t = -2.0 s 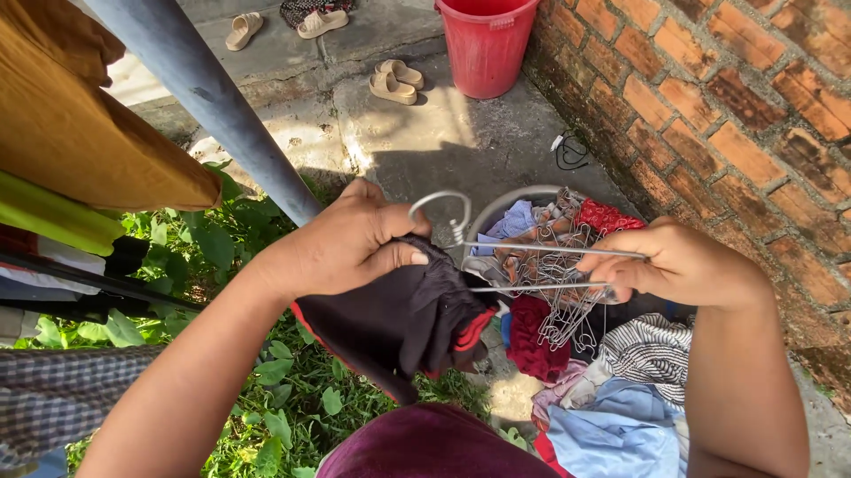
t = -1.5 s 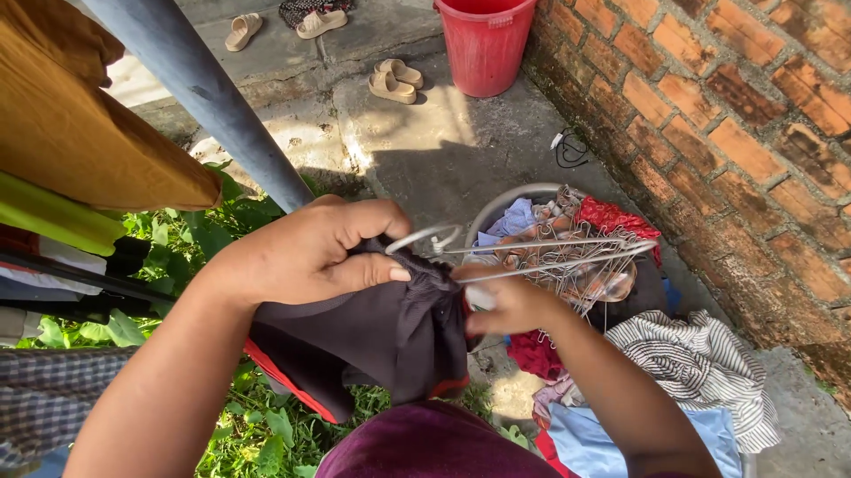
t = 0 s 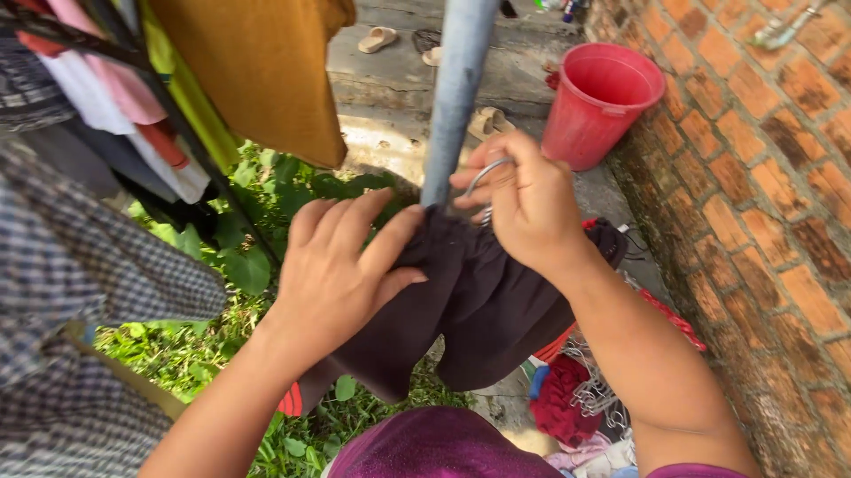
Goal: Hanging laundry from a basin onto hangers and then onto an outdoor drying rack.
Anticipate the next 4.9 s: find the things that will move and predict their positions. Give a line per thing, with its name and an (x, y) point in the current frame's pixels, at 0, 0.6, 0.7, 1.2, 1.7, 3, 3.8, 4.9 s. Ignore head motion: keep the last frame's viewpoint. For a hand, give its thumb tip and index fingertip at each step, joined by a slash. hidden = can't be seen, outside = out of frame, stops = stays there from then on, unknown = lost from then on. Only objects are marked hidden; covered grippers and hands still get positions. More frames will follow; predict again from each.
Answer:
black shorts with red stripes: (452, 303) (341, 317) (332, 328) (314, 348) (290, 348) (142, 278) outside outside
silver wire hanger: (487, 219) (351, 281) (338, 279) (337, 283) (287, 278) (55, 246) outside outside
left hand: (416, 275)/(414, 213) (256, 289)/(254, 253) (244, 295)/(242, 259) (224, 315)/(227, 282) (236, 306)/(219, 262) (191, 469)/(79, 397) outside outside
right hand: (489, 154)/(479, 162) (361, 284)/(345, 256) (353, 285)/(327, 252) (306, 237)/(312, 258) (252, 253)/(263, 265) (64, 312)/(66, 305) outside (79, 242)/(57, 198)

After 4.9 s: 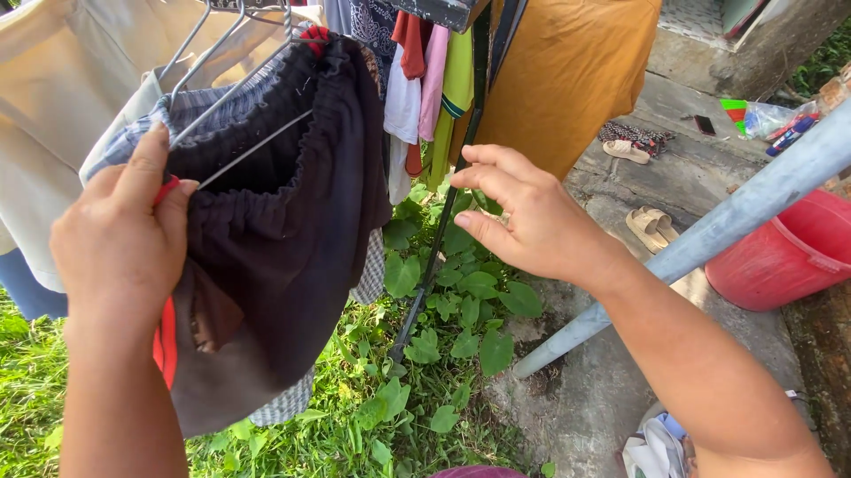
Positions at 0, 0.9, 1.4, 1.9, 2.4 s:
left hand: (188, 184)/(159, 133) (492, 317)/(501, 284) (558, 387)/(588, 363) (672, 459)/(699, 439) (625, 445)/(642, 428)
right hand: (461, 218)/(456, 181) (631, 462)/(646, 456) outside outside outside

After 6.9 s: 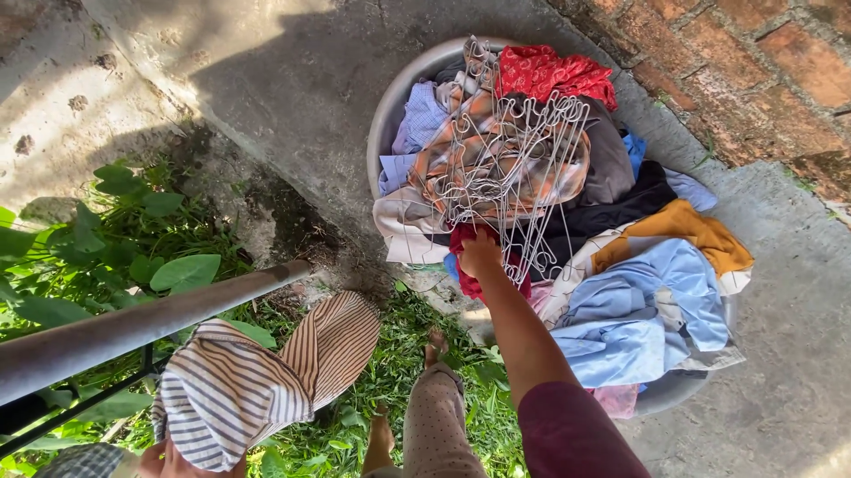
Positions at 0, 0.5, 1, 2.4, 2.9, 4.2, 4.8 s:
black-and-white striped shorts: hidden (260, 411) outside outside outside outside outside
silver wire hanger: hidden (508, 194) (457, 266) outside (535, 315) outside outside
right hand: (458, 252)/(465, 238) (481, 221)/(491, 205) outside/(354, 433) outside outside/(829, 371) (670, 284)/(483, 381) outside

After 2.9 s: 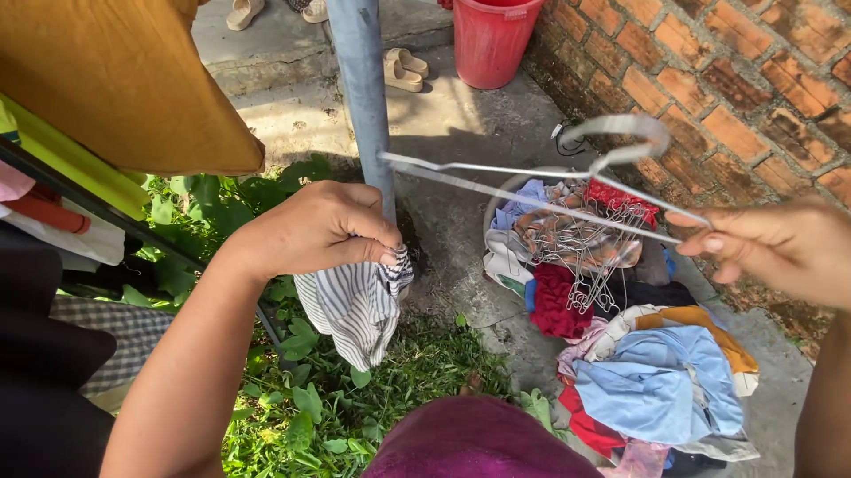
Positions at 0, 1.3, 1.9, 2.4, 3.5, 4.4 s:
black-and-white striped shorts: (356, 303) (357, 385) (328, 373) (371, 336) (367, 292) (399, 293)
silver wire hanger: (565, 186) (451, 247) (341, 266) (323, 332) (408, 184) (368, 229)
left hand: (391, 261)/(399, 247) (359, 358)/(363, 341) (244, 387)/(243, 383) (262, 425)/(262, 418) (249, 271)/(240, 213) (331, 243)/(330, 234)
right hand: (713, 232)/(695, 216) (611, 129)/(548, 134) (429, 377)/(437, 350) (491, 239)/(488, 232) (414, 98)/(406, 113) (365, 180)/(357, 181)

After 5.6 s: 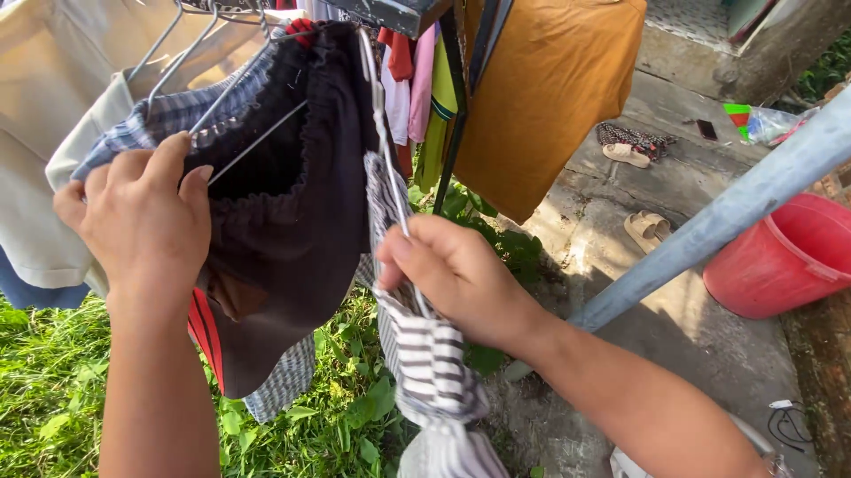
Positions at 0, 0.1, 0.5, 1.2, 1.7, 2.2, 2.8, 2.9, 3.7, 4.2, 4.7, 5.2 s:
black shorts with red stripes: (273, 219) (263, 216) (195, 217) (220, 183) (250, 156) (270, 119) (289, 97) (294, 96) (241, 188) stops
silver wire hanger: (253, 93) (245, 93) (240, 91) (251, 94) (248, 85) (236, 83) (239, 69) (240, 66) (259, 87) stops
black-and-white striped shorts: (425, 365) (390, 341) (303, 269) (304, 247) (327, 243) (334, 238) (323, 222) (318, 219) (330, 221) stops
silver wire hanger: (388, 166) (360, 116) (328, 78) (325, 99) (324, 98) (320, 87) (305, 65) (306, 62) (380, 71) stops
left hand: (194, 180)/(177, 167) (173, 190)/(166, 171) (167, 187)/(156, 167) (205, 171)/(189, 149) (187, 153)/(189, 159) (279, 172)/(273, 136) (244, 148)/(258, 117) (233, 139)/(244, 114) (475, 235)/(481, 232) (472, 231)/(485, 222) (476, 233)/(485, 228) (486, 241)/(495, 235)
right hand: (398, 246)/(385, 265) (359, 208)/(348, 229) (276, 114)/(292, 147) (331, 180)/(337, 182) (480, 218)/(479, 217) (552, 233)/(546, 238) (571, 251)/(565, 252) (577, 255)/(570, 257) (440, 315)/(451, 302) (450, 308)/(464, 300) (429, 337)/(445, 314) (428, 338)/(452, 313)

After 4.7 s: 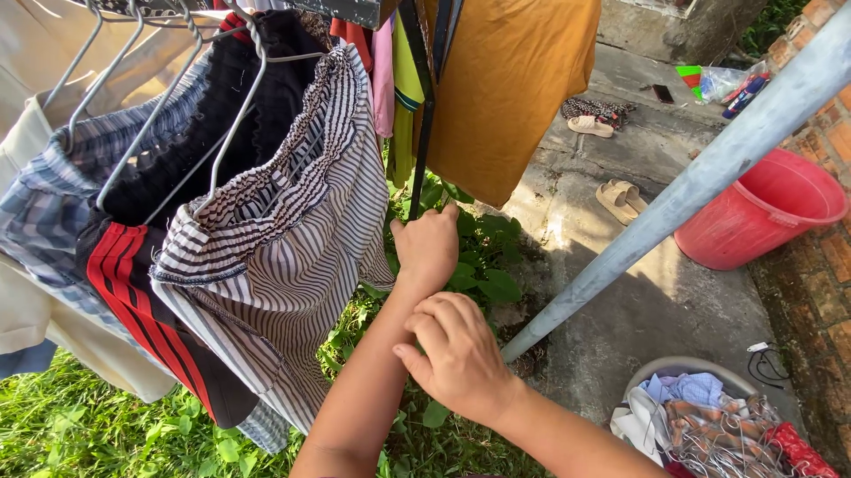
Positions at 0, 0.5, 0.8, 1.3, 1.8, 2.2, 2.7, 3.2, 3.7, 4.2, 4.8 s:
left hand: (440, 230)/(449, 223) (451, 236)/(460, 229) (468, 241)/(476, 232) (498, 254)/(499, 251) (523, 263)/(520, 258) (559, 278)/(561, 274) (614, 288)/(621, 284) (620, 283)/(626, 281) (629, 291)/(622, 278) (568, 301)/(573, 265) (504, 344)/(512, 311)
right hand: (398, 351)/(412, 324) (399, 351)/(420, 321) (376, 420)/(391, 379) (413, 404)/(434, 373) (467, 380)/(479, 352) (508, 389)/(516, 366) (560, 388)/(564, 379) (563, 394)/(570, 385) (549, 392)/(554, 388) (711, 371)/(753, 349) outside

